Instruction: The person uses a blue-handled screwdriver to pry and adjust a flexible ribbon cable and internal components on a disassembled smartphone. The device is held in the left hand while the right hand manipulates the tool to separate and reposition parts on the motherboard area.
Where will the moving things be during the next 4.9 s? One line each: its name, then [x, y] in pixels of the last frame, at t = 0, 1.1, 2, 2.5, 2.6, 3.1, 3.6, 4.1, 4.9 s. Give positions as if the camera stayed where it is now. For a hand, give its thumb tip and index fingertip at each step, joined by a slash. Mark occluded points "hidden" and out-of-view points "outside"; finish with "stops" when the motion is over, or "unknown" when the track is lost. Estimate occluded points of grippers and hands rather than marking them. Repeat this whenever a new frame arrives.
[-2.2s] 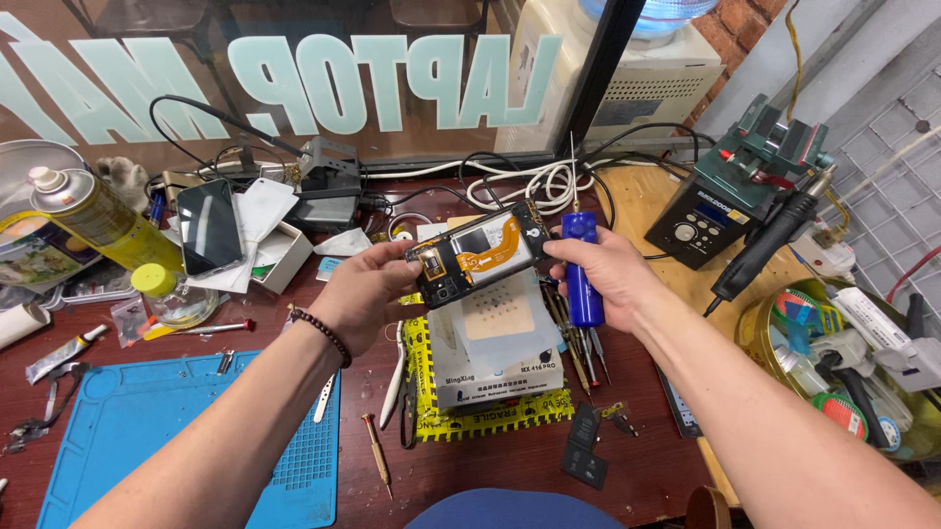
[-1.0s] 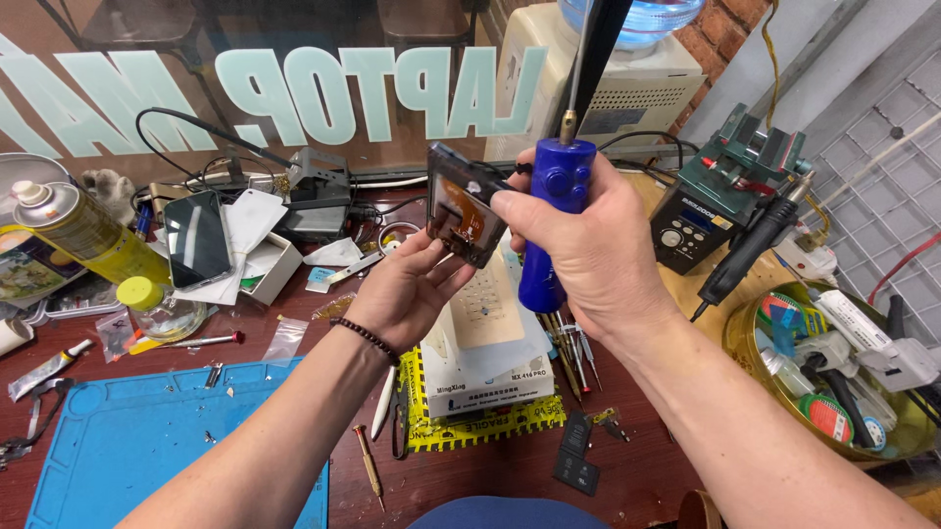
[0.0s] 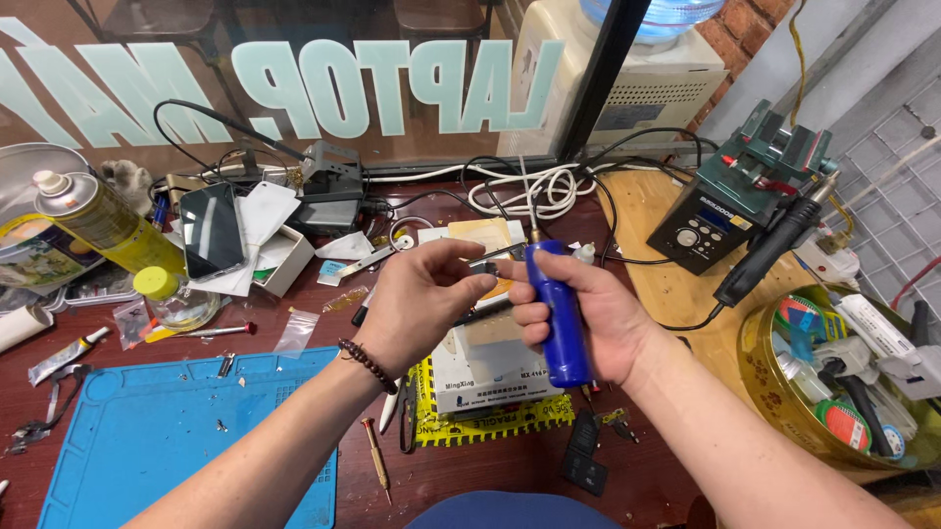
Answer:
blue-handled electric screwdriver tool: [557, 306] [576, 329] [569, 355] [534, 356] [529, 357] [522, 355] [531, 351] [563, 341] [606, 322]
left hand: [487, 283]/[482, 257] [329, 311]/[301, 275] [445, 297]/[447, 296] [448, 286]/[449, 279] [448, 285]/[449, 280] [451, 284]/[450, 280] [450, 285]/[451, 277] [450, 285]/[452, 278] [458, 288]/[442, 292]
right hand: [543, 254]/[504, 270] [545, 288]/[538, 265] [523, 315]/[520, 285] [497, 329]/[484, 287] [491, 328]/[475, 286] [478, 328]/[464, 285] [485, 325]/[474, 284] [519, 309]/[514, 271] [560, 289]/[555, 263]

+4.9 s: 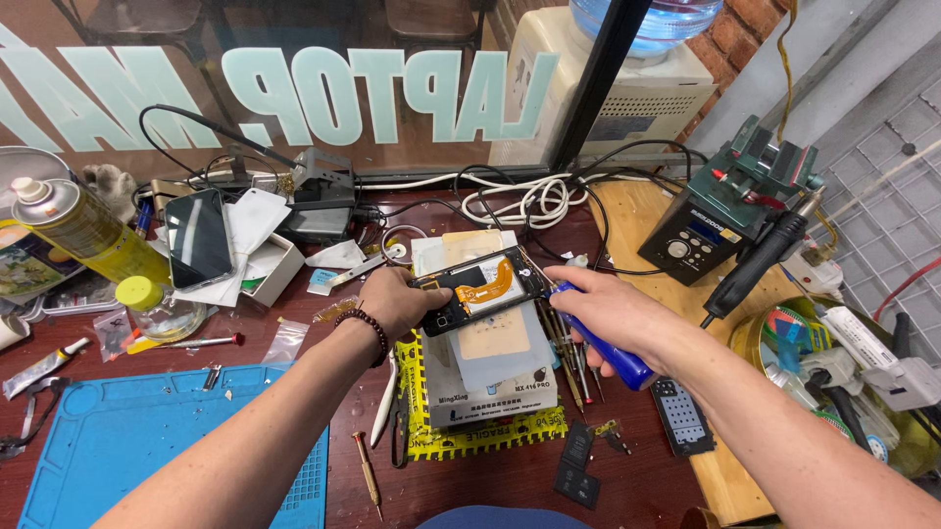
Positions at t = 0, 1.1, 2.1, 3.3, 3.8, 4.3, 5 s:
blue-handled electric screwdriver tool: [597, 332] [604, 286] [611, 285] [606, 289] [602, 294] [573, 313] [557, 352]
left hand: [449, 297]/[433, 300] [451, 285]/[433, 276] [462, 266]/[436, 268] stops
right hand: [551, 299]/[546, 272] [573, 294]/[537, 251] [576, 297]/[539, 253] [571, 302]/[533, 259] [567, 306]/[528, 259] [537, 310]/[510, 260] [524, 325]/[519, 277]

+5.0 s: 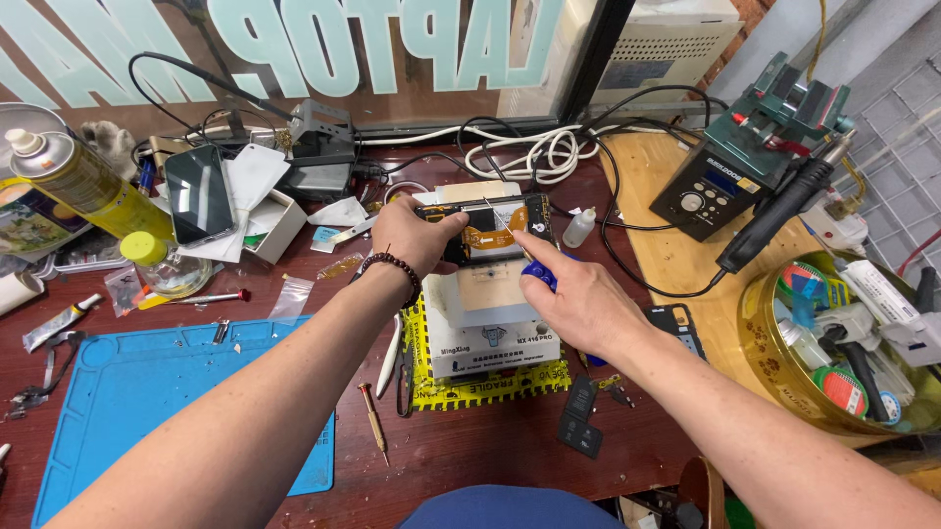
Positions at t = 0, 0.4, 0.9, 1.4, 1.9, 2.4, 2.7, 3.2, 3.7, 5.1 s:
blue-handled electric screwdriver tool: [562, 307] [561, 307] [571, 295] [583, 277] [560, 295] [553, 300] [549, 304] [547, 306] [550, 304] [594, 303]
left hand: [466, 216]/[440, 219] [466, 216]/[441, 219] [466, 217]/[438, 222] [465, 218]/[442, 222] [452, 225]/[440, 220] stops
right hand: [528, 280]/[523, 232] [526, 280]/[520, 231] [533, 275]/[523, 235] [531, 256]/[516, 219] [518, 270]/[508, 227] [512, 272]/[503, 231] [508, 276]/[504, 233] [507, 276]/[500, 234] [506, 274]/[502, 231] [557, 268]/[555, 230]

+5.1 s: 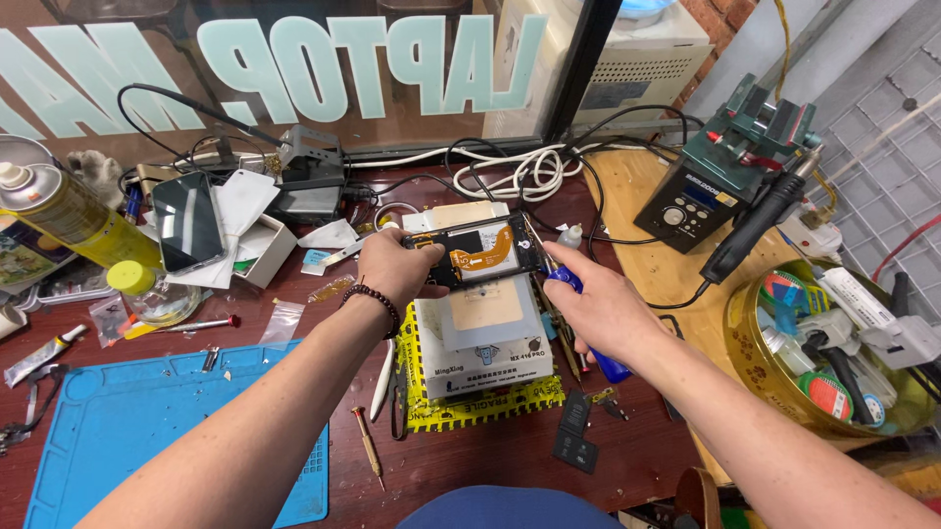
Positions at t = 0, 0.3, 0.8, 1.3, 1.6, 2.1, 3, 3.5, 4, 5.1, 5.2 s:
blue-handled electric screwdriver tool: [584, 317] [577, 319] [578, 316] [570, 318] [571, 318] [565, 319] [567, 317] [596, 301] [618, 272] [627, 220] [621, 243]
left hand: [441, 248]/[428, 245] [439, 249]/[426, 243] [439, 249]/[429, 246] [438, 250]/[428, 246] [439, 249]/[429, 245] [438, 249]/[427, 245] [440, 250]/[428, 245] [442, 248]/[427, 247] [441, 249]/[425, 245] [424, 259]/[398, 258] [429, 258]/[397, 258]
right hand: [546, 285]/[543, 247] [536, 288]/[536, 250] [534, 286]/[532, 248] [528, 289]/[521, 250] [527, 290]/[521, 247] [518, 290]/[512, 251] [521, 287]/[516, 248] [539, 276]/[528, 244] [560, 263]/[537, 236] [578, 209]/[535, 196] [574, 229]/[532, 217]

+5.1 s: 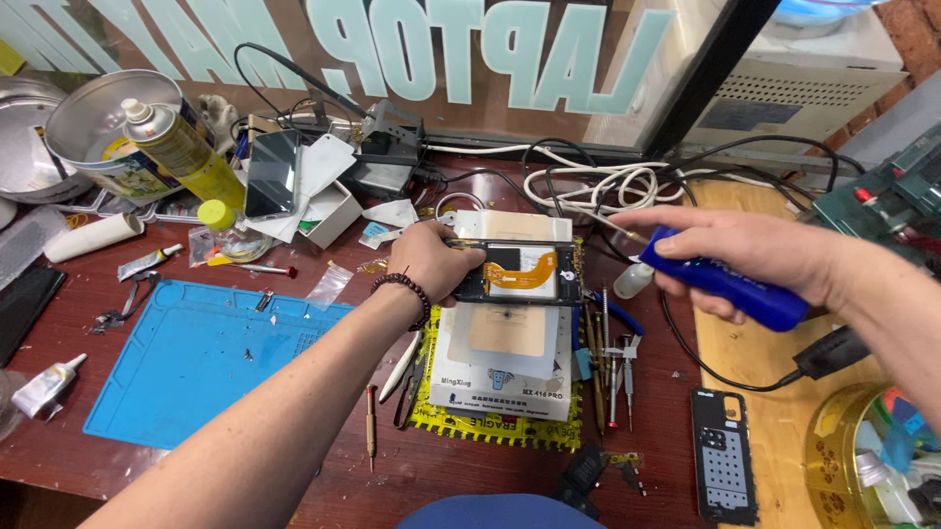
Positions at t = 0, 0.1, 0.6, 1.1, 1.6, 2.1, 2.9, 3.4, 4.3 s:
disassembled smartphone frame with orange ribbon cable: [512, 272] [513, 273] [521, 272] [521, 272] [521, 272] [521, 272] [521, 272] [521, 275] [536, 271]
blue-handled electric screwdriver tool: [715, 275] [699, 300] [554, 351] [485, 328] [461, 341] [463, 360] [669, 363] [646, 383] [578, 373]
left hand: [479, 258]/[456, 249] [485, 258]/[456, 250] [479, 209]/[491, 212] [418, 200]/[442, 201] [428, 199]/[432, 199] [400, 243]/[409, 238] [361, 286]/[354, 290] [493, 264]/[487, 217] [534, 311]/[529, 235]
right hand: [655, 249]/[612, 221] [644, 271]/[603, 242] [527, 288]/[499, 255] [442, 276]/[440, 243] [428, 297]/[434, 267] [411, 330]/[416, 305] [629, 305]/[630, 286] [620, 322]/[619, 307] [544, 351]/[582, 308]

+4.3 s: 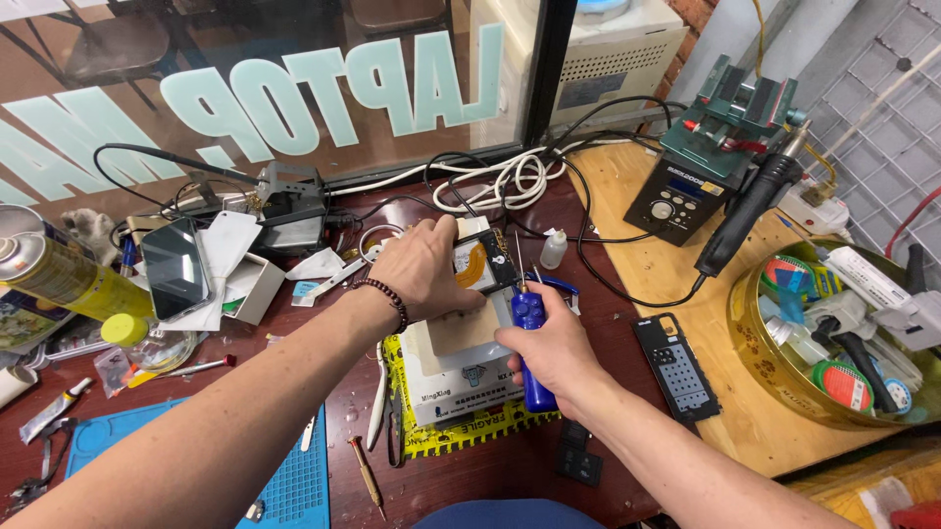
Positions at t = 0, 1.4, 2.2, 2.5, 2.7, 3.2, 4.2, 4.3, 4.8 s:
blue-handled electric screwdriver tool: [534, 345] [576, 357] [564, 348] [562, 351] [560, 351] [557, 352] [549, 343] stops
left hand: [477, 306]/[449, 241] [484, 307]/[491, 269] [488, 308]/[469, 271] [487, 311]/[476, 281] [488, 311]/[470, 280] stops
right hand: [498, 337]/[517, 289] [532, 329]/[526, 295] [516, 320]/[510, 288] [517, 321]/[513, 287] [513, 321]/[507, 287] [509, 322]/[507, 287] [504, 315]/[502, 282] stops

